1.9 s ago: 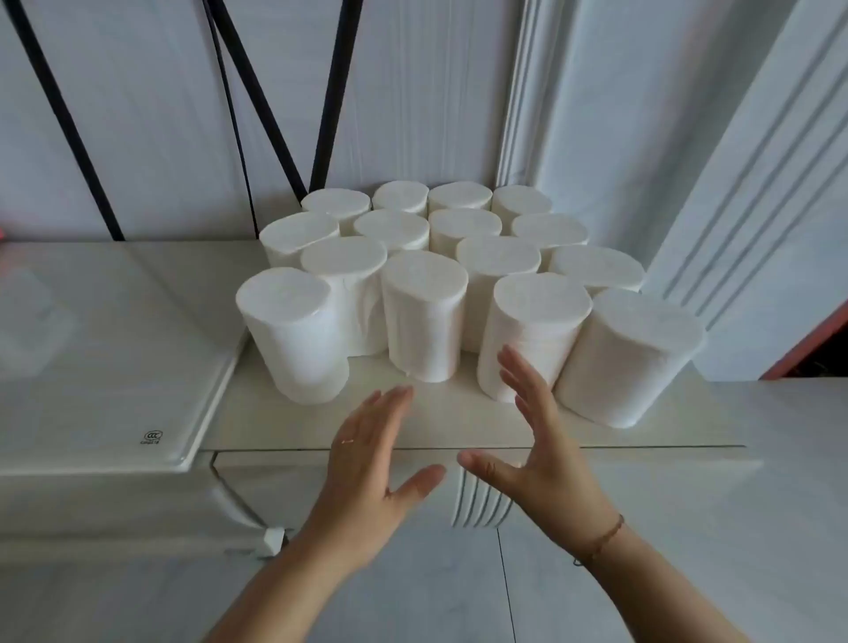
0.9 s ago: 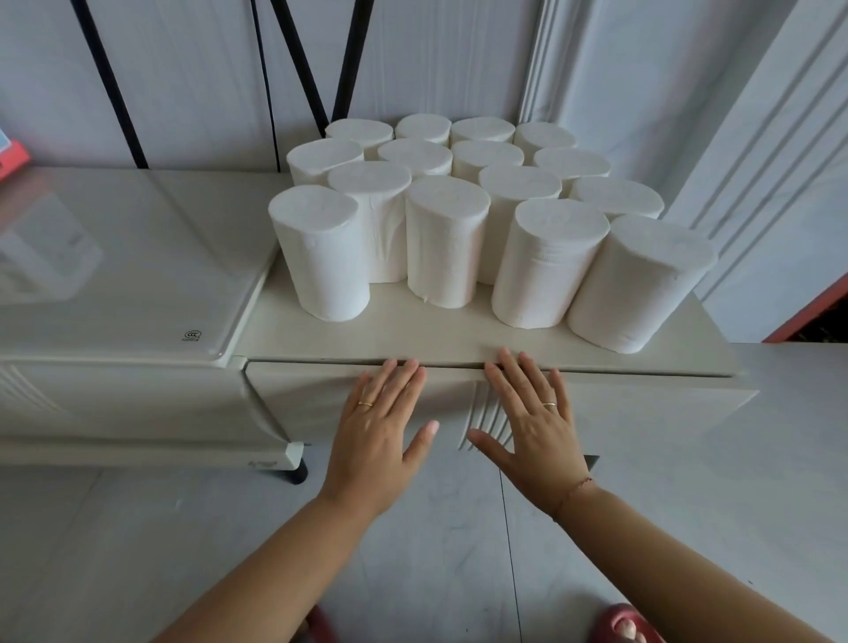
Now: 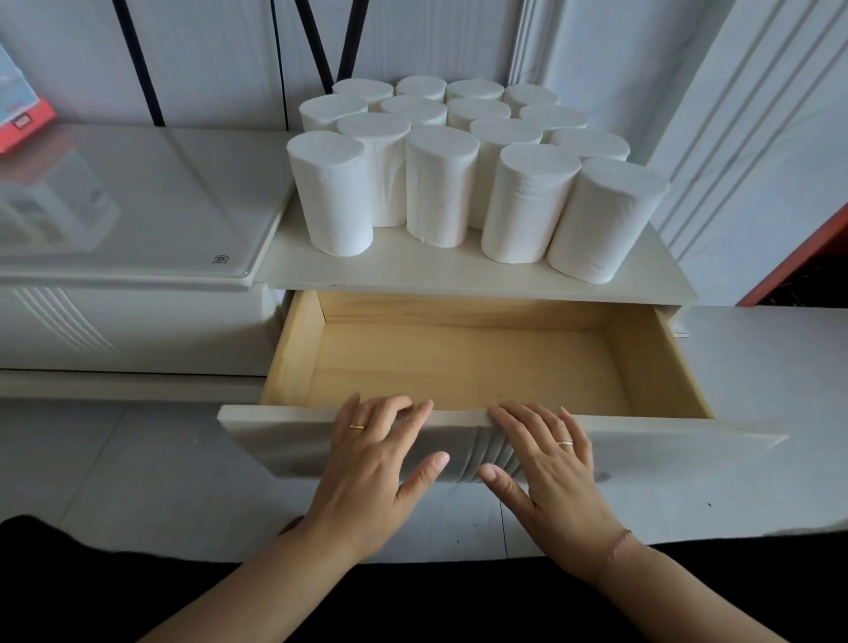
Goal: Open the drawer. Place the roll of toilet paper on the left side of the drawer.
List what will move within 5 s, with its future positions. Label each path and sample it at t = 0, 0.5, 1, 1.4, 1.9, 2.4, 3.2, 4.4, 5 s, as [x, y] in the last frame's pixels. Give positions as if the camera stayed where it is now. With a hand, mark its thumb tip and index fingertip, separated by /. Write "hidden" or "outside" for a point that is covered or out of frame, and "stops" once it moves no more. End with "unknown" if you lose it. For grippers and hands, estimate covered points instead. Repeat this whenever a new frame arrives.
wooden drawer with white front: [488, 391] [486, 415] [488, 430] [490, 431] [481, 425] stops
white toilet paper roll: [333, 194] [333, 194] [333, 194] [333, 194] [333, 194] [332, 192] [362, 242] [369, 358] [333, 355]
left hand: [440, 443]/[426, 404] [445, 475]/[430, 463] [446, 506]/[429, 488] [448, 508]/[428, 493] [387, 381]/[377, 342] [342, 346]/[328, 304] [337, 349]/[319, 307] stops
right hand: [487, 462]/[485, 401] [493, 519]/[485, 456] [495, 531]/[490, 491] [496, 541]/[490, 496] [459, 304]/[490, 264] [315, 212]/[367, 178] [344, 276]/[382, 220] [377, 336]/[388, 356] [355, 332]/[347, 350]

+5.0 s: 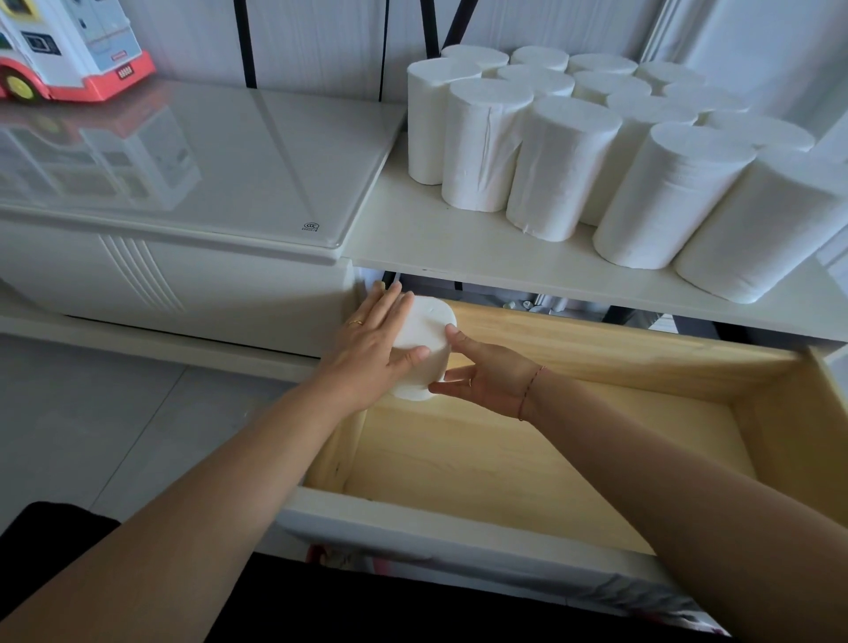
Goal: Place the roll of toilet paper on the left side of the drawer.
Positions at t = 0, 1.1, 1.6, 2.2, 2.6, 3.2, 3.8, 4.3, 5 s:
white toilet paper roll: [560, 168] [558, 166] [538, 184] [518, 369] [516, 377] [448, 411] [403, 408] stops
left hand: [425, 342]/[408, 285] [424, 341]/[410, 287] [427, 342]/[417, 288] [425, 338]/[416, 288] [422, 334]/[415, 288] [422, 332]/[419, 288] [419, 332]/[419, 290] [434, 330]/[428, 284] [443, 332]/[436, 284]
right hand: [443, 325]/[426, 344] [520, 201]/[591, 172] [507, 212]/[554, 182] [515, 412]/[519, 345] [539, 374]/[523, 344] [458, 381]/[451, 381] [406, 373]/[419, 388] [478, 198]/[514, 189] [442, 165]/[487, 140]

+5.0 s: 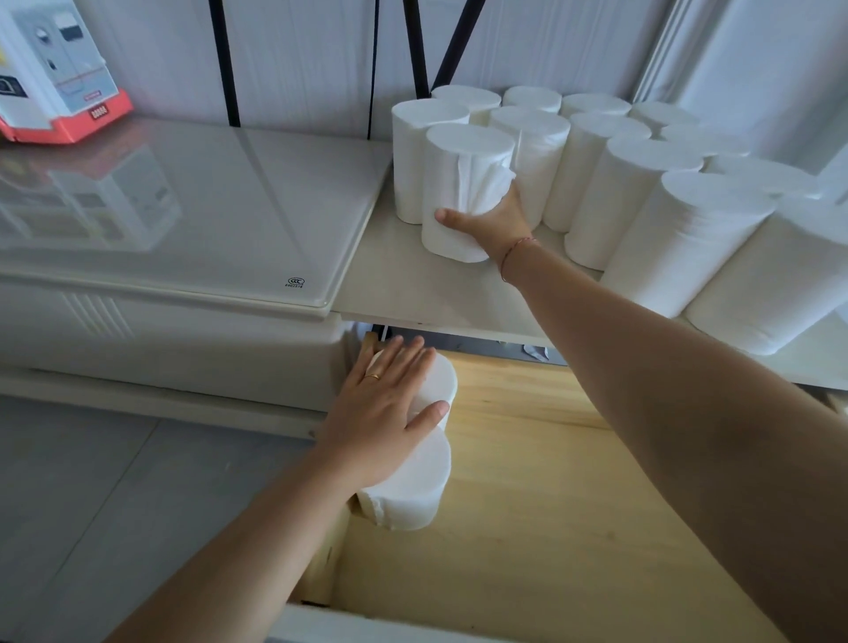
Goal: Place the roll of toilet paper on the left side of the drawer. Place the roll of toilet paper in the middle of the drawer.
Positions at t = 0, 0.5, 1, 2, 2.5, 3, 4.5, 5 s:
white toilet paper roll with loose sheet: [465, 192] [502, 263] [534, 377] [512, 446] [488, 545] [430, 551] [382, 546] [382, 546]
left hand: [443, 397]/[433, 339] [439, 397]/[430, 339] [438, 401]/[428, 347] [435, 401]/[430, 345] [433, 407]/[431, 351] [428, 416]/[425, 358] [472, 408]/[462, 351] [569, 433]/[553, 359]
right hand: [437, 211]/[482, 182] [477, 312]/[490, 254] [512, 429]/[524, 373] [515, 401]/[502, 393] [486, 523]/[470, 515] [453, 556]/[445, 557] [642, 339]/[680, 320] [742, 294]/[843, 276]

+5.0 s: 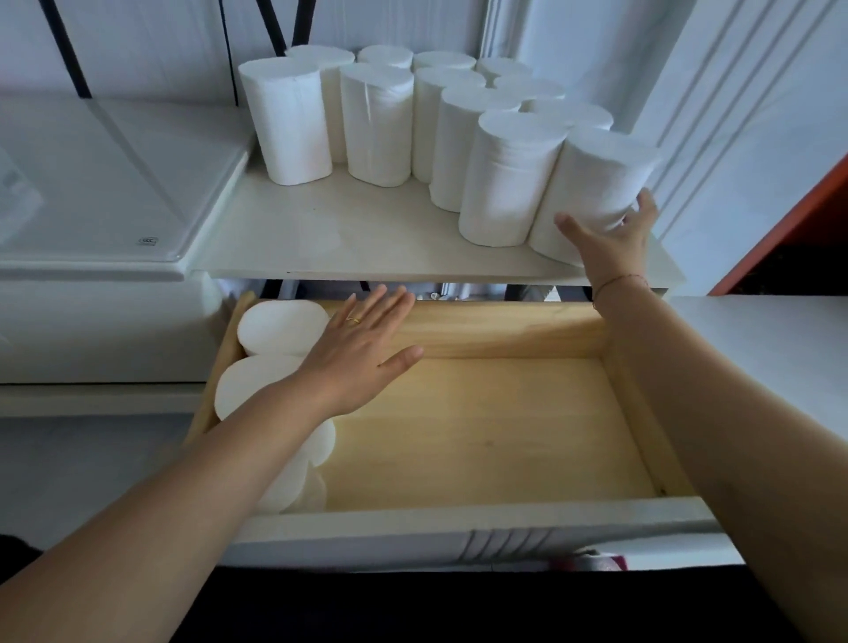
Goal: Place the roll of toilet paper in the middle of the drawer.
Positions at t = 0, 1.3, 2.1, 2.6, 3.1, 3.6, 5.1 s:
white toilet paper roll: [592, 196] [410, 361] [401, 361] [370, 351] [374, 343] stops
white toilet paper roll: [510, 179] [510, 179] [510, 179] [510, 179] [510, 179] [461, 202] [465, 365]
left hand: [419, 344]/[410, 287] [349, 338]/[331, 288] [347, 338]/[330, 289] [354, 342]/[352, 293] stops
right hand: [556, 214]/[633, 192] [409, 394]/[410, 328] [411, 350]/[417, 360] [382, 335]/[395, 353] [457, 217]/[523, 189] [449, 228]/[497, 194] [491, 327]/[478, 338]

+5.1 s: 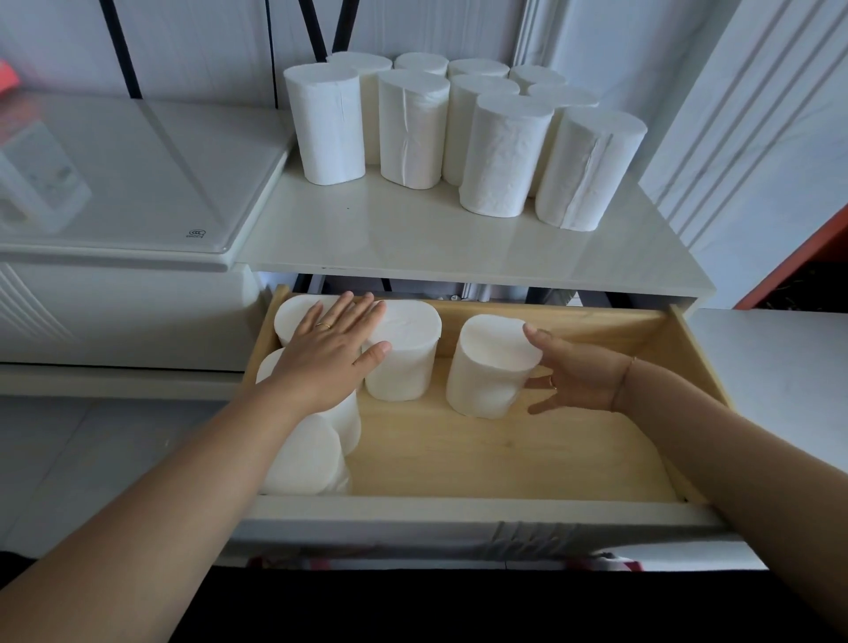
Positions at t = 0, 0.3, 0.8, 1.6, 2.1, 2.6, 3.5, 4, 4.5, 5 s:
white toilet paper roll: [492, 365] [459, 398] [397, 402] stops
white toilet paper roll: [505, 155] [505, 155] [505, 155] [505, 155] [494, 151] [491, 147] [494, 341] [478, 374] [476, 379] [487, 453]
left hand: [383, 337]/[381, 292] [380, 331]/[384, 293] [387, 341]/[382, 294] [396, 333]/[387, 286] [403, 339]/[398, 292] [404, 336]/[399, 289] [406, 340]/[399, 292] [404, 340]/[398, 290] [405, 341]/[399, 290] [409, 343]/[413, 297]
right hand: [518, 329]/[503, 339] [468, 371]/[463, 388] [402, 380]/[410, 394] [474, 222]/[517, 202] [464, 174]/[537, 164] [464, 165]/[536, 150] [486, 401]/[476, 332] [481, 432]/[469, 357] [467, 345]/[458, 341] [496, 426]/[492, 422]

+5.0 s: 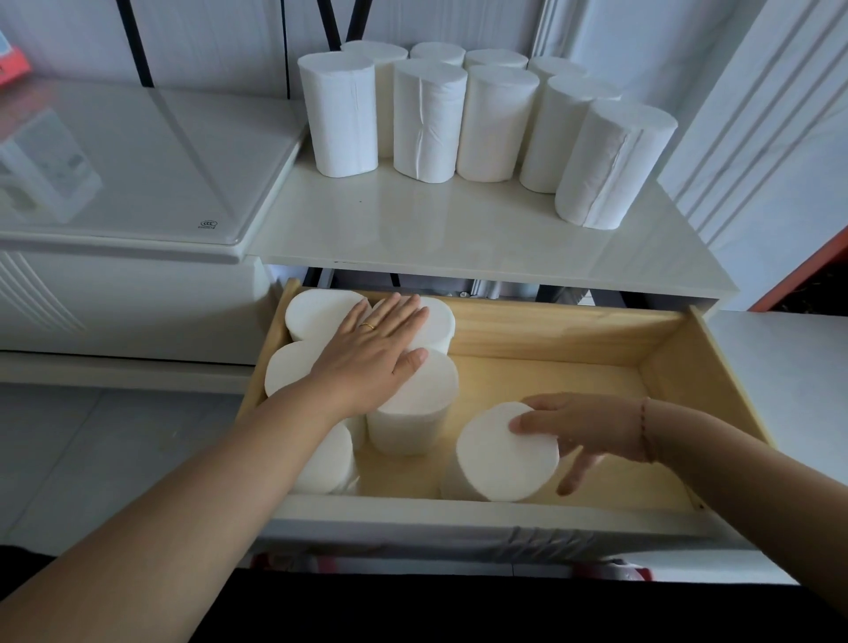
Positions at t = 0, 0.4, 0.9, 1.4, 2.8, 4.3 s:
white toilet paper roll: [502, 455] [432, 461] [403, 460] stops
white toilet paper roll: [613, 164] [613, 164] [613, 164] [613, 164] [555, 296] [504, 365]
left hand: [422, 341]/[426, 294] [424, 346]/[426, 296] [425, 346]/[425, 296] [459, 356]/[457, 301] [472, 345]/[461, 294] [474, 347]/[461, 288]
right hand: [509, 427]/[505, 423] [451, 440]/[453, 464] [445, 396]/[447, 420] [604, 200]/[677, 192] [534, 333]/[575, 251] [512, 341]/[521, 347]

